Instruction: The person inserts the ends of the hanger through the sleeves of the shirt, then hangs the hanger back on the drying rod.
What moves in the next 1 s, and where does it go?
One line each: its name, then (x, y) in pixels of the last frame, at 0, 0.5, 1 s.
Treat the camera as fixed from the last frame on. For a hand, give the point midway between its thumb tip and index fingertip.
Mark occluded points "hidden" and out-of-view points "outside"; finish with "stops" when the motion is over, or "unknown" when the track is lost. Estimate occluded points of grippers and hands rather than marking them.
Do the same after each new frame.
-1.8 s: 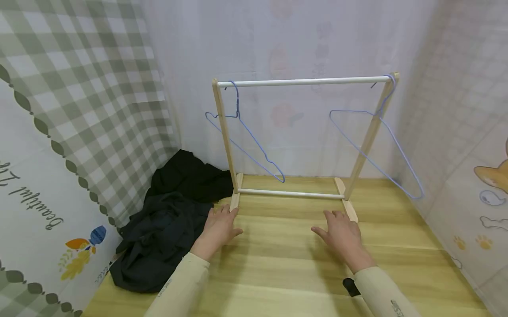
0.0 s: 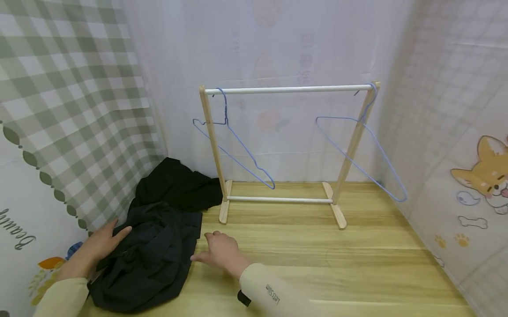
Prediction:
dark gray button-up shirt: (149, 255) (150, 259) (164, 262)
left hand: (124, 225) (136, 242) unknown
right hand: (202, 249) (188, 257) (199, 270)

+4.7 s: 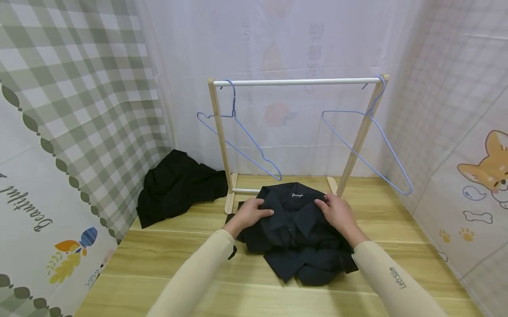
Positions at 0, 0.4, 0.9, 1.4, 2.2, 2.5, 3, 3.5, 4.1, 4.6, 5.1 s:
left hand: (275, 213) (274, 212) (253, 205) (249, 214) (286, 202) (284, 195) (297, 203) (268, 217) (250, 225) (269, 211) (271, 218)
right hand: (327, 203) (333, 208) (337, 206) (331, 211) (331, 217) (339, 197) (312, 206) (307, 215) (306, 220) (313, 218) (353, 174)

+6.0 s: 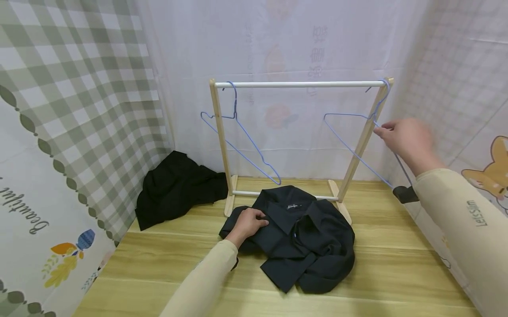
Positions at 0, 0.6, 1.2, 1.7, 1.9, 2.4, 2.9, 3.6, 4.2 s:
light blue wire hanger: (369, 144) (365, 130) (363, 149) (348, 193) (346, 197) (329, 201) (311, 211) (300, 221) (307, 224)
left hand: (272, 221) (272, 221) (278, 209) (278, 210) (279, 209) (284, 208) (287, 207) (295, 205) (293, 213)
right hand: (386, 127) (393, 117) (394, 136) (374, 178) (369, 183) (350, 186) (328, 195) (310, 205) (311, 212)

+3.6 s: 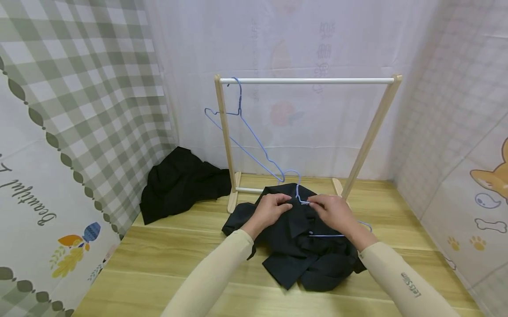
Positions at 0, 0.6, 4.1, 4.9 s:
dark gray button-up shirt: (297, 238) (298, 238) (303, 227) (302, 225)
light blue wire hanger: (303, 219) (310, 222) (337, 210) (333, 209)
right hand: (313, 203) (314, 210) (339, 190) (335, 192)

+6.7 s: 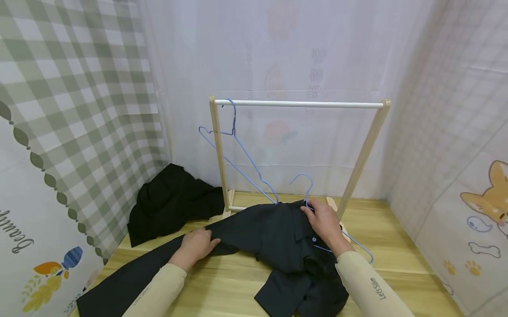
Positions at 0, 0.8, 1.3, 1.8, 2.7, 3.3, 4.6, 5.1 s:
dark gray button-up shirt: (286, 245) (292, 250) (292, 253) (293, 254) (291, 253) (290, 252) (294, 251) (295, 251)
light blue wire hanger: (309, 226) (302, 226) (288, 223) (286, 226) (283, 218) (283, 217) (277, 219) (275, 221)
left hand: (220, 239) (288, 213) (277, 210) (281, 215) (273, 207) stops
right hand: (310, 210) (303, 212) (319, 219) (323, 218) (328, 233) (335, 227) (344, 218) (339, 213)

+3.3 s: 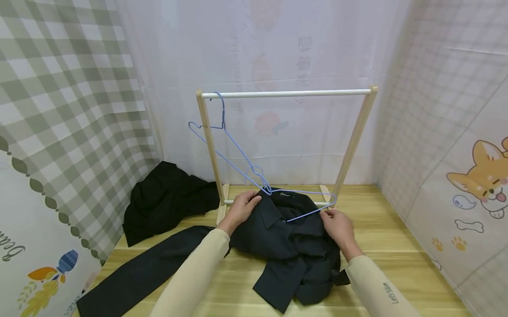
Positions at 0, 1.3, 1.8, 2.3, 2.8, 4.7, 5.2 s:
dark gray button-up shirt: (286, 241) (289, 241) (290, 240) (288, 240) (288, 234) (287, 220) (287, 219)
light blue wire hanger: (277, 208) (272, 211) (269, 213) (272, 211) (282, 207) (263, 187) (264, 187)
left hand: (264, 201) (261, 201) (264, 202) (267, 199) (274, 197) (243, 189) (245, 189)
right hand: (328, 214) (337, 205) (331, 201) (326, 197) (313, 198) (380, 211) (362, 253)

